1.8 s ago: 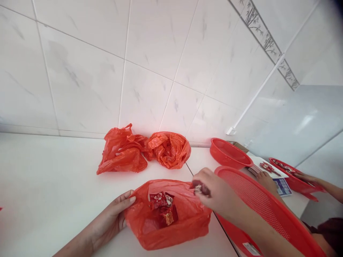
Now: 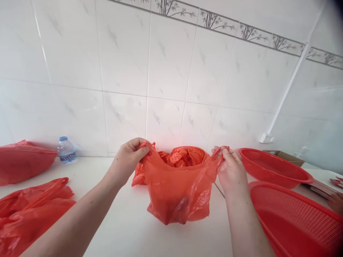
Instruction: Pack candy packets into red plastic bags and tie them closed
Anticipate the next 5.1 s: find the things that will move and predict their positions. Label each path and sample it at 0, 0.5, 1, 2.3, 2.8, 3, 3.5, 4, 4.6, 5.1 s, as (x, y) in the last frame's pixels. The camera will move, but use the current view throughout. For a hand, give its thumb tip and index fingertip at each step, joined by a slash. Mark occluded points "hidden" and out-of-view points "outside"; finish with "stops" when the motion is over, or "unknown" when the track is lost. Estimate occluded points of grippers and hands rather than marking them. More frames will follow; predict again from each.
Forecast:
red plastic bag: (180, 191) (172, 200) (173, 195) (175, 221) (173, 222) (172, 222) (176, 227) (175, 225) (178, 221) (179, 226)
left hand: (151, 148)/(152, 152) (138, 200)/(139, 165) (168, 185)/(167, 180) (178, 208)/(167, 182) (160, 187)/(167, 189) (158, 187)/(162, 191) (173, 204)/(178, 211) (165, 202)/(174, 202) (169, 206)/(178, 203) unknown
right hand: (224, 150)/(224, 150) (210, 170)/(206, 162) unknown

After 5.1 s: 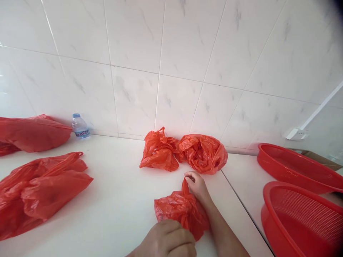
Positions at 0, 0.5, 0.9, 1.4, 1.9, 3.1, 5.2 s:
red plastic bag: (183, 211) (178, 206) (100, 170) (96, 167) stops
red plastic bag: hidden (164, 161) (164, 161) (164, 161) (173, 181) (187, 202) (178, 220)
right hand: (188, 177)/(186, 174) (190, 177)/(189, 175) (188, 178)/(186, 176) (188, 177)/(186, 176) (183, 178)/(181, 173) (203, 197)/(203, 188) (192, 224)/(188, 214)

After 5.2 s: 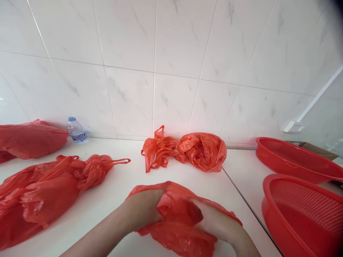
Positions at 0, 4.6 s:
red plastic bag: (180, 218) (181, 209)
left hand: (162, 218)/(169, 209) (155, 185)/(154, 187)
right hand: (194, 221)/(189, 211) (270, 194)/(261, 184)

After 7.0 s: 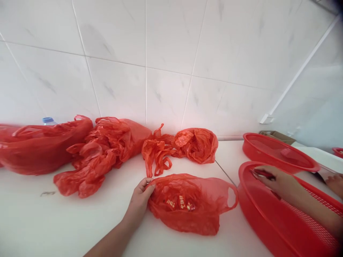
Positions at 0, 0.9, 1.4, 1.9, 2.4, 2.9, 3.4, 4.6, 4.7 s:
red plastic bag: (186, 204) (182, 202) (183, 202) (182, 179) (182, 201) (186, 203) (186, 203) (187, 193) (189, 190)
handful of red candy packets: (263, 174) (197, 200) (197, 200) hidden hidden hidden hidden hidden hidden
left hand: (157, 183)/(156, 185) (156, 183)/(155, 185) (154, 179)/(152, 176) (140, 146)/(136, 139) (165, 170)/(175, 165) (180, 185)/(183, 179) (182, 178)/(191, 175) (175, 182)/(176, 192) (181, 195)/(180, 208)
right hand: (259, 174)/(253, 172) (222, 240)/(213, 234) (205, 179)/(207, 187) (232, 139)/(228, 142) (210, 152)/(187, 150) (182, 157)/(182, 175) (183, 157)/(174, 168) (187, 159)/(181, 158) (185, 159)/(181, 159)

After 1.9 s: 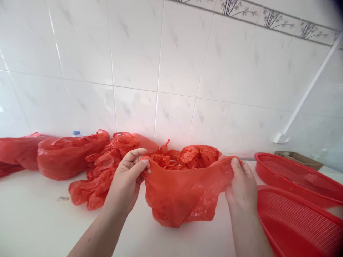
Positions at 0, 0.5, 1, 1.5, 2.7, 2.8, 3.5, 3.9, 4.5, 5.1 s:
red plastic bag: (182, 193) (181, 212) (186, 218) (187, 219) (189, 211) (192, 209) (193, 213) (90, 237) outside outside
crumpled bunch of red plastic bags: (99, 180) (99, 180) (99, 180) (99, 180) (99, 180) (99, 180) (99, 180) (99, 180) (100, 183) (116, 172)
left hand: (148, 158)/(146, 152) (167, 181)/(176, 177) (181, 199)/(184, 193) (184, 193)/(192, 190) (178, 197)/(178, 207) (182, 211)/(180, 224) (183, 231)/(192, 219) (70, 218)/(94, 212) (95, 209)/(96, 177) (119, 191)/(118, 177)
right hand: (234, 157)/(230, 160) (208, 168)/(189, 165) (184, 172)/(183, 189) (185, 172)/(177, 183) (191, 175)/(185, 174) (189, 175)/(185, 175) (188, 182)/(187, 182) (186, 184)/(185, 182) (185, 186)/(183, 186) (170, 194)/(165, 188)

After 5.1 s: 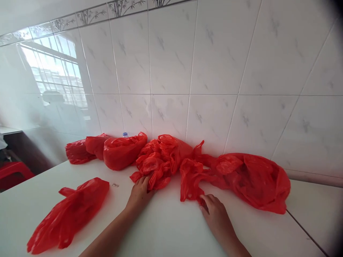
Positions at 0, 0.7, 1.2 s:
red plastic bag: (197, 183) (211, 186) (211, 230)
crumpled bunch of red plastic bags: (152, 170) (146, 174) (146, 174)
left hand: (154, 188)/(153, 175) (164, 195)/(167, 182) (200, 241)/(207, 243)
right hand: (204, 206)/(198, 197) (223, 195)/(217, 194) outside

